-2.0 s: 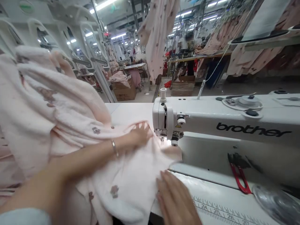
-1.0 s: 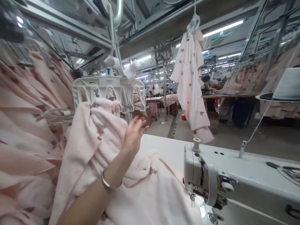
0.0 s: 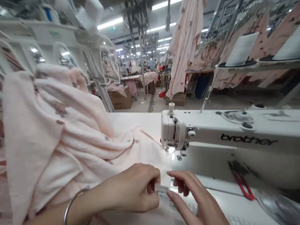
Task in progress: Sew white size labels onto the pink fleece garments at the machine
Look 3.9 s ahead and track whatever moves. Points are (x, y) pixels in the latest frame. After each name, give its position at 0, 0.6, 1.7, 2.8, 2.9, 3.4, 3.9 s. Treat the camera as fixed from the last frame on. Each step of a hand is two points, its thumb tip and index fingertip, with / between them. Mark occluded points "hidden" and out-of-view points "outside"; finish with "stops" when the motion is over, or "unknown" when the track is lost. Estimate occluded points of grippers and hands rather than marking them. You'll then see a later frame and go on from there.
pink fleece garment: (84, 153) (84, 153) (106, 152) (110, 153) stops
white size label: (162, 192) (163, 178) (163, 158) (167, 173) stops
left hand: (152, 195)/(153, 193) (162, 176)/(160, 175) (161, 156)/(161, 158) (165, 169)/(163, 173) (164, 170)/(162, 170) (160, 191)/(168, 178) (159, 189)/(168, 177)
right hand: (170, 190)/(168, 185) (167, 173)/(169, 185) (172, 194)/(172, 198) (171, 194)/(172, 179) stops

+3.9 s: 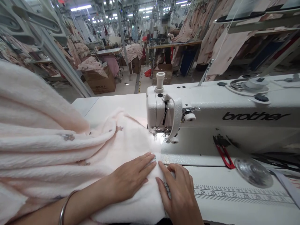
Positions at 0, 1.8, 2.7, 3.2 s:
pink fleece garment: (79, 153) (86, 144) (89, 143) (90, 142)
white size label: (156, 157) (155, 143) (154, 139) (155, 136)
left hand: (147, 177)/(157, 163) (147, 162)/(155, 149) (146, 155)/(155, 144) (147, 149)/(153, 139)
right hand: (161, 178)/(161, 163) (176, 153)/(162, 143) (173, 159)/(157, 143) (176, 161)/(158, 143)

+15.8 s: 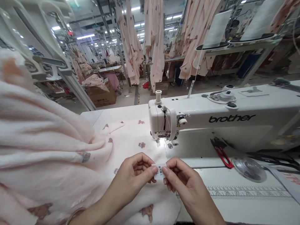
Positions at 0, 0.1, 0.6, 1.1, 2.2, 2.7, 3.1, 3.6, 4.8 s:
pink fleece garment: (82, 159) (82, 159) (92, 165) (94, 161) (95, 161) (93, 162) (93, 161) (93, 162) (94, 160)
white size label: (159, 171) (160, 171) (152, 156) (163, 160) stops
left hand: (160, 167)/(155, 171) (159, 165)/(154, 170) (154, 151)/(154, 153) (163, 155)/(160, 159) (162, 156)/(159, 160) (160, 179)/(165, 164) stops
right hand: (163, 165)/(166, 176) (165, 166)/(167, 176) (170, 190)/(167, 185) (168, 179)/(171, 163) (169, 178)/(169, 164) (169, 178)/(168, 164) (169, 177)/(169, 164) (169, 178)/(170, 167) (177, 146)/(172, 147)

